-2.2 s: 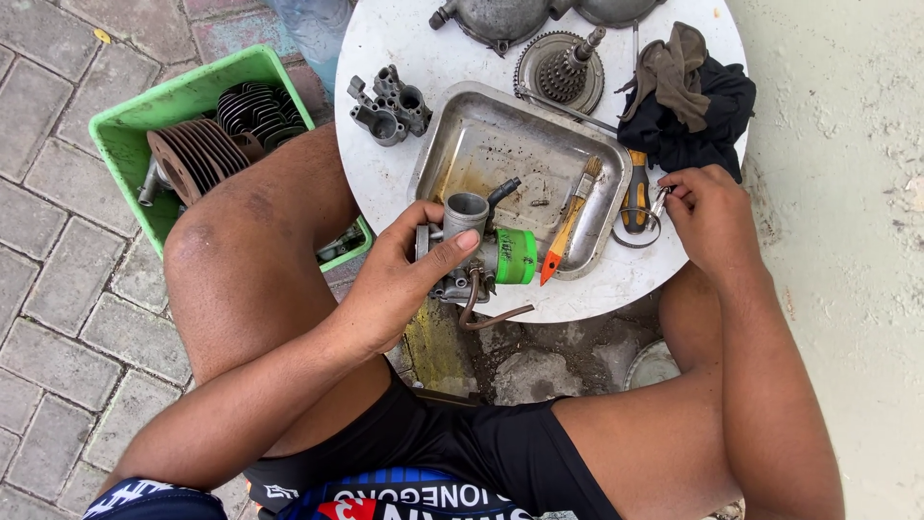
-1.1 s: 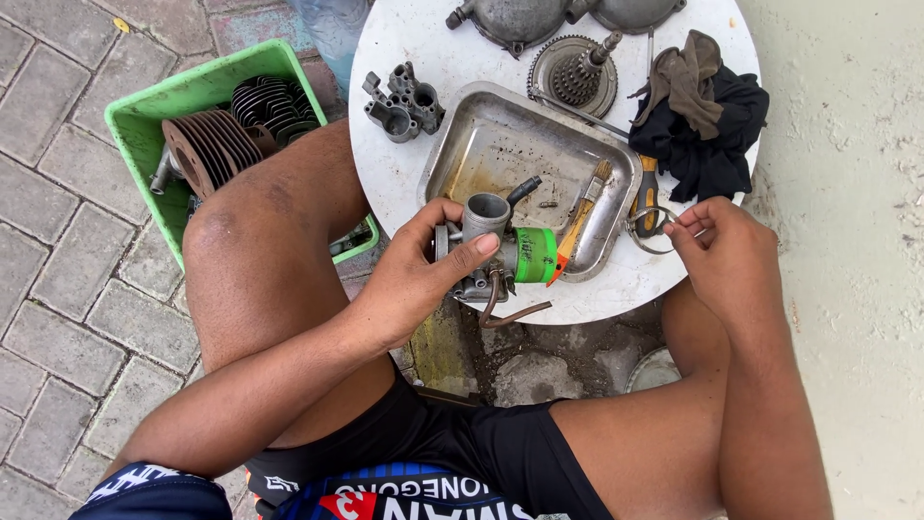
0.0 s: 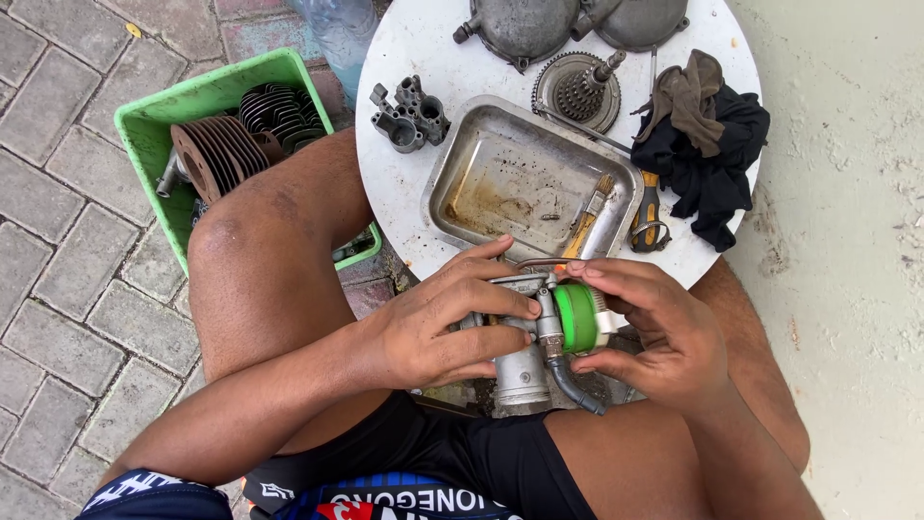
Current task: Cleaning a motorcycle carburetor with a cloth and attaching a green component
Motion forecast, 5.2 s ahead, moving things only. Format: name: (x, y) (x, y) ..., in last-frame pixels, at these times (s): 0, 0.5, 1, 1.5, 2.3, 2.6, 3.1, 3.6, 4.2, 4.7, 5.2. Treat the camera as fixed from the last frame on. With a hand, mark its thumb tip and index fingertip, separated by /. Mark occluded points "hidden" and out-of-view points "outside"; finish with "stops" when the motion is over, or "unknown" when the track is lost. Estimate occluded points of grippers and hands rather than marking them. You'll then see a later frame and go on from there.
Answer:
carburetor with green coupling: (531, 329) (530, 335) (506, 314) (494, 354) (479, 327) (481, 321) (473, 319) (476, 317) (485, 320) (477, 313) (484, 310)
silver hose clamp: (601, 318) (576, 319) (542, 302) (529, 331) (508, 303) (511, 295) (499, 298) (503, 289) (509, 281) (497, 284) (500, 278)
small metal screw: (550, 217) (550, 217) (550, 217) (550, 217) (550, 217) (556, 209) (566, 195) (516, 287) (500, 284) (496, 295) (506, 293)
left hand: (496, 377)/(527, 337) (503, 378)/(518, 326) (507, 351)/(527, 280) (502, 288)/(534, 313) (487, 274)/(538, 297) (496, 254)/(514, 283) (479, 263)/(516, 274) (474, 266)/(493, 281) (481, 277)/(520, 265) (474, 268)/(509, 250) (474, 272)/(498, 241)
right hand: (574, 370)/(589, 276) (563, 359)/(567, 278) (552, 325)/(534, 264) (543, 364)/(510, 295) (664, 235)/(662, 214) (549, 226)/(553, 207) (562, 205)/(570, 194) (517, 292)/(525, 275) (503, 291)/(514, 288) (494, 302)/(509, 292) (506, 304)/(520, 291)

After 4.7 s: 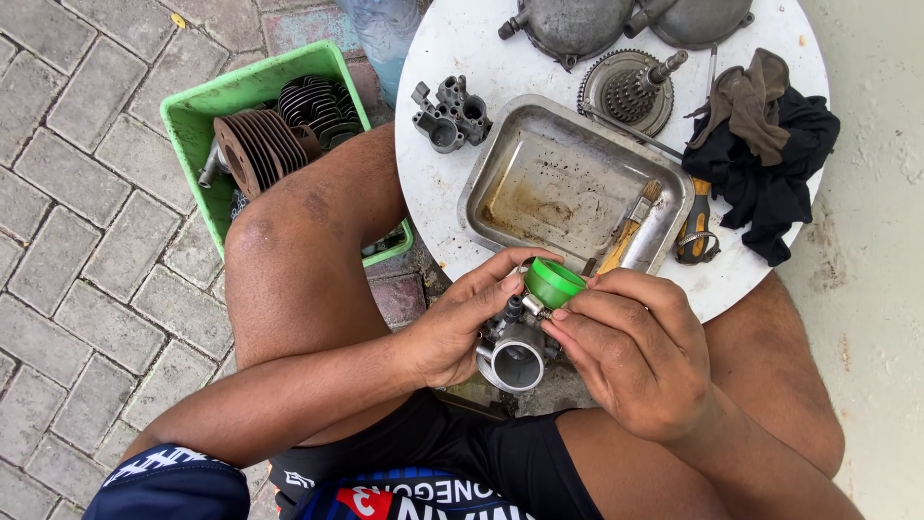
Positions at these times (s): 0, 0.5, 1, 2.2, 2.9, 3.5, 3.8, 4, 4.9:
carburetor with green coupling: (521, 326) (528, 324) (521, 316) (486, 298) (477, 291) (489, 304) (506, 322) (507, 319) (506, 305)
silver hose clamp: (543, 298) (547, 293) (546, 282) (521, 285) (518, 277) (531, 286) (539, 286) (544, 283) (537, 274)
small metal screw: (547, 315) (557, 313) (577, 299) (566, 302) (565, 298) (566, 310) (560, 301) (561, 296) (565, 289)
left hand: (521, 282)/(556, 262) (521, 286)/(545, 253) (518, 271)/(534, 245) (519, 297)/(486, 265) (513, 291)/(495, 263) (521, 295)/(514, 276) (523, 280)/(521, 269) (524, 275)/(525, 264) (517, 271)/(509, 258)
right hand: (543, 321)/(561, 311) (555, 322)/(571, 311) (576, 309)/(594, 298) (559, 311)/(573, 289) (561, 302)/(574, 289) (553, 332)/(575, 304) (543, 330)/(561, 302) (565, 304)/(563, 289) (560, 292)/(569, 279)

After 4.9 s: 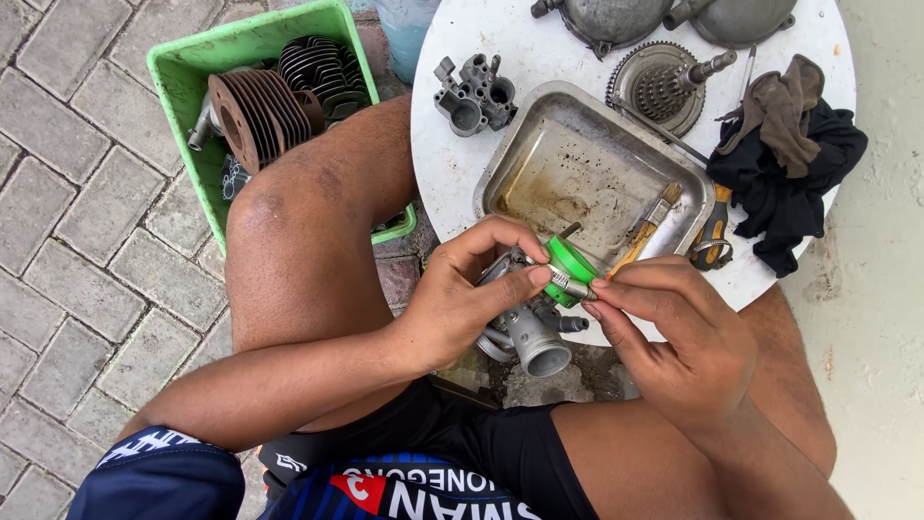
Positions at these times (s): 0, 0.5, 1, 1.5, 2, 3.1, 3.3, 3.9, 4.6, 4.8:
carburetor with green coupling: (533, 309) (516, 299) (518, 311) (536, 300) (511, 277) (522, 300) (524, 304) stops
silver hose clamp: (567, 279) (551, 280) (557, 272) (564, 273) (545, 263) (559, 262) (566, 268) (574, 275) (563, 267) (562, 270)
small metal screw: (592, 295) (578, 296) (570, 279) (589, 285) (576, 291) (578, 272) (580, 276) (589, 284) (589, 280) (595, 286)
left hand: (546, 275)/(539, 261) (539, 277)/(534, 264) (532, 258)/(538, 251) (540, 268)/(538, 255) (550, 286)/(554, 285) (533, 250)/(544, 237) (544, 253)/(548, 249) (550, 257)/(554, 251) (539, 255)/(541, 250) (540, 254)/(538, 251)
right hand: (589, 299)/(602, 288) (578, 306)/(585, 288) (578, 304)/(587, 281) (594, 289)/(600, 272) (593, 284)/(603, 274) (585, 294)/(608, 267) (592, 288)/(593, 276) (590, 291)/(597, 271) stops

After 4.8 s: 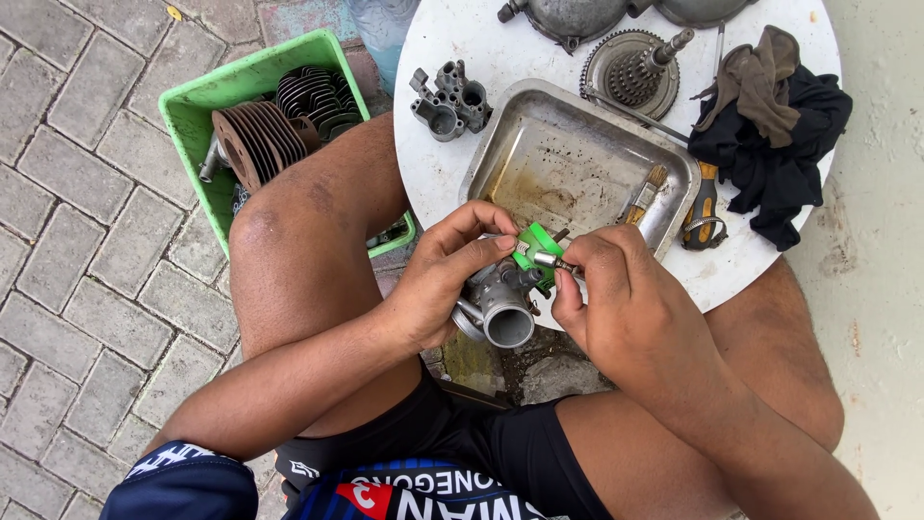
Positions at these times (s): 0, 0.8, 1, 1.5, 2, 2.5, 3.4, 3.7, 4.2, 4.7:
carburetor with green coupling: (508, 290) (490, 271) (490, 271) (492, 264) (537, 295) (564, 321) (552, 297) (550, 269) (548, 220) (550, 216)
silver hose clamp: (536, 254) (528, 231) (528, 232) (520, 220) (568, 256) (589, 281) (576, 259) (583, 234) (568, 186) (553, 175)
small metal screw: (566, 266) (544, 236) (546, 241) (540, 234) (604, 283) (620, 310) (616, 294) (621, 258) (672, 224) (740, 205)
left hand: (512, 240)/(511, 238) (494, 219)/(495, 217) (493, 214)/(491, 216) (494, 211)/(493, 212) (536, 242)/(536, 234) (563, 274)/(562, 265) (544, 243)/(544, 235) (544, 216)/(546, 207) (526, 188)/(553, 145) (517, 174)/(561, 155)
right hand: (565, 269)/(572, 253) (544, 251)/(553, 226) (541, 260)/(552, 227) (540, 243)/(569, 245) (593, 291)/(615, 261) (625, 310)/(634, 303) (619, 293)/(626, 289) (624, 262)/(637, 250) (688, 226)/(675, 242) (744, 216)/(754, 214)

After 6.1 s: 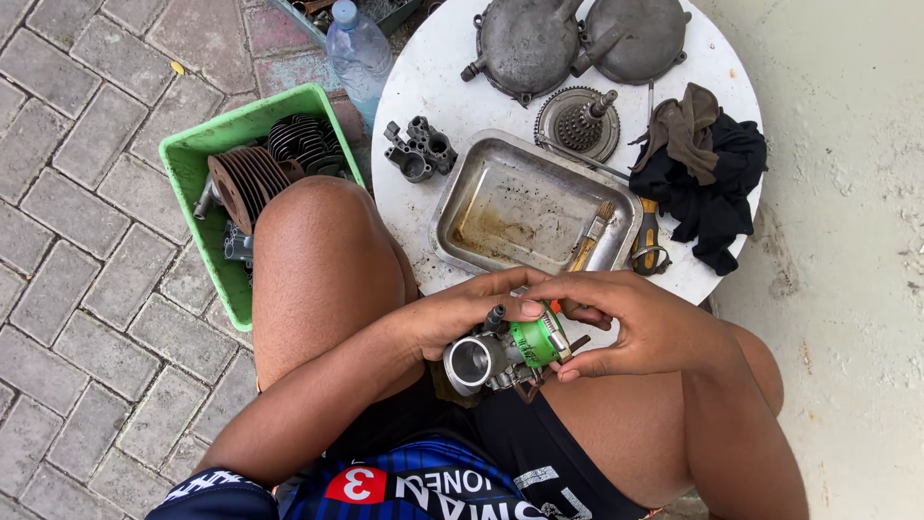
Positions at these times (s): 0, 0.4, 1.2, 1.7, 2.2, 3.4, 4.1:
carburetor with green coupling: (502, 354) (499, 332) (493, 294) (494, 301) (499, 312) (501, 329) (504, 339)
silver hose clamp: (554, 337) (599, 244) (523, 249) (526, 262) (528, 279) (531, 290) (539, 298)
small metal screw: hidden hidden hidden hidden hidden (540, 296) (595, 301)
left hand: (534, 308)/(559, 297) (523, 300)/(549, 287) (505, 240)/(527, 249) (515, 243)/(541, 256) (514, 251)/(540, 257) (524, 271)/(562, 265) (525, 279)/(565, 271)
right hand: (557, 372)/(527, 290) (579, 267)/(592, 271) (549, 270)/(543, 255) (543, 281)/(539, 255) (537, 297)/(545, 279) (537, 299)/(540, 284) (528, 315)/(548, 276)

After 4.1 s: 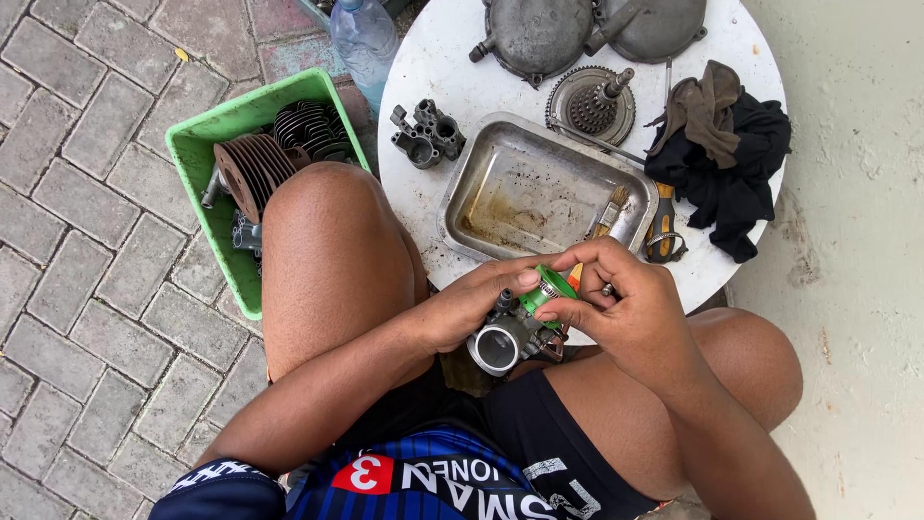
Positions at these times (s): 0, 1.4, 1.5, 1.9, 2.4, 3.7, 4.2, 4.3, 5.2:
carburetor with green coupling: (514, 329) (499, 301) (497, 296) (498, 289) (499, 304) (505, 311) stops
silver hose clamp: (550, 287) (528, 261) (525, 257) (524, 251) (529, 265) (534, 276) (536, 278) (537, 278) (534, 285)
silver hose clamp: (664, 247) (664, 247) (664, 247) (663, 247) (651, 267) (587, 267) (584, 257) (583, 258) hidden
left hand: (536, 267)/(577, 259) (511, 251)/(552, 253) (505, 244)/(547, 250) (504, 236)/(544, 246) (511, 252)/(548, 258) (524, 276)/(559, 267) (524, 277)/(559, 269) (524, 277)/(559, 267) (532, 281)/(554, 265)
right hand: (538, 304)/(559, 264) (759, 223)/(726, 194) (727, 224)/(690, 215) (685, 248)/(680, 248) (670, 251)/(665, 287) (601, 244)/(601, 268) (604, 232)/(601, 254) (602, 234)/(599, 256) (691, 218)/(699, 232)

